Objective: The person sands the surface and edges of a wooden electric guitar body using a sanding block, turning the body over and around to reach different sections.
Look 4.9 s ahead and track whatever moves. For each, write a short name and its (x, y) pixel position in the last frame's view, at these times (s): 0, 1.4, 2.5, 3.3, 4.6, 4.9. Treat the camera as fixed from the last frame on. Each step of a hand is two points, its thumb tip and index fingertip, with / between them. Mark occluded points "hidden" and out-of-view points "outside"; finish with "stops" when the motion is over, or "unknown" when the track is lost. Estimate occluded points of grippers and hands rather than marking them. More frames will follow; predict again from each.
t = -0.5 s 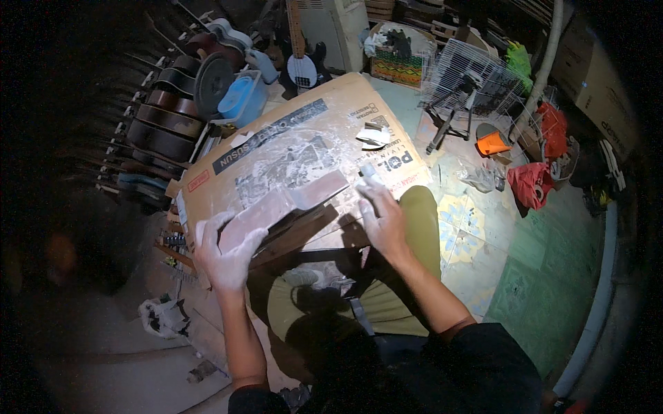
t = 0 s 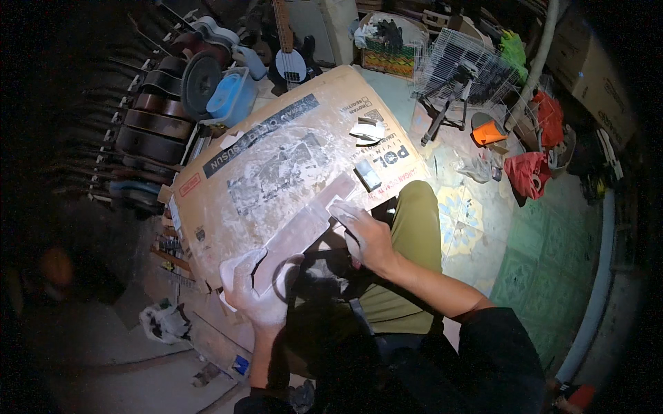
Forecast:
wooden electric guitar body: (295, 236) (291, 220) (290, 218) (294, 215) (291, 221) (286, 222)
small folded sandpaper piece: (338, 208) (340, 194) (334, 195) (344, 179) (334, 197) (350, 177)
left hand: (291, 261)/(263, 254) (275, 245)/(249, 242) (281, 239)/(254, 237) (288, 235)/(261, 233) (280, 236)/(255, 239) (275, 241)/(250, 244)
right hand: (348, 230)/(336, 211) (357, 213)/(340, 191) (354, 212)/(337, 190) (353, 210)/(339, 188) (354, 215)/(337, 187) (360, 199)/(346, 178)

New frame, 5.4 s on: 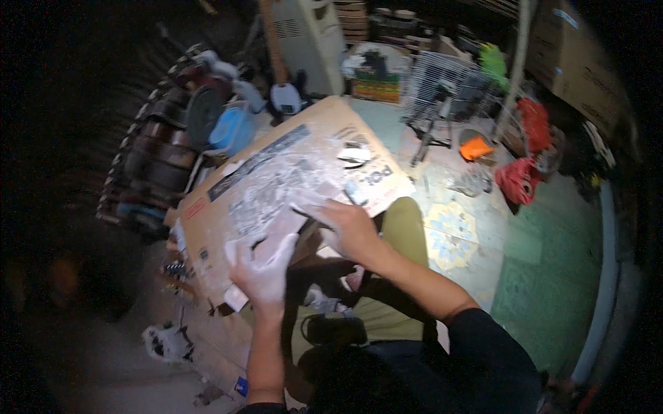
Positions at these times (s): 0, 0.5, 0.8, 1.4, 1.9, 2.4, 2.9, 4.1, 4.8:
wooden electric guitar body: (286, 226) (287, 226) (290, 209) (285, 218) (275, 212) (271, 222) (261, 227) (254, 219) (282, 205)
small folded sandpaper piece: (298, 201) (302, 197) (307, 179) (305, 200) (319, 172) (337, 178) (300, 215) (304, 193) (312, 198)
left hand: (282, 238)/(259, 238) (284, 226)/(261, 227) (291, 217)/(266, 213) (295, 220)/(268, 215) (282, 224)/(254, 221) (267, 234)/(240, 233) (258, 236)/(231, 235) (253, 235)/(226, 237) (299, 208)/(262, 187)
right hand: (324, 229)/(299, 205) (317, 219)/(303, 201) (328, 219)/(307, 190) (332, 220)/(307, 199) (331, 195)/(314, 168) (339, 196)/(326, 179) (319, 224)/(302, 207) (310, 209)/(301, 193) (330, 207)/(303, 186)

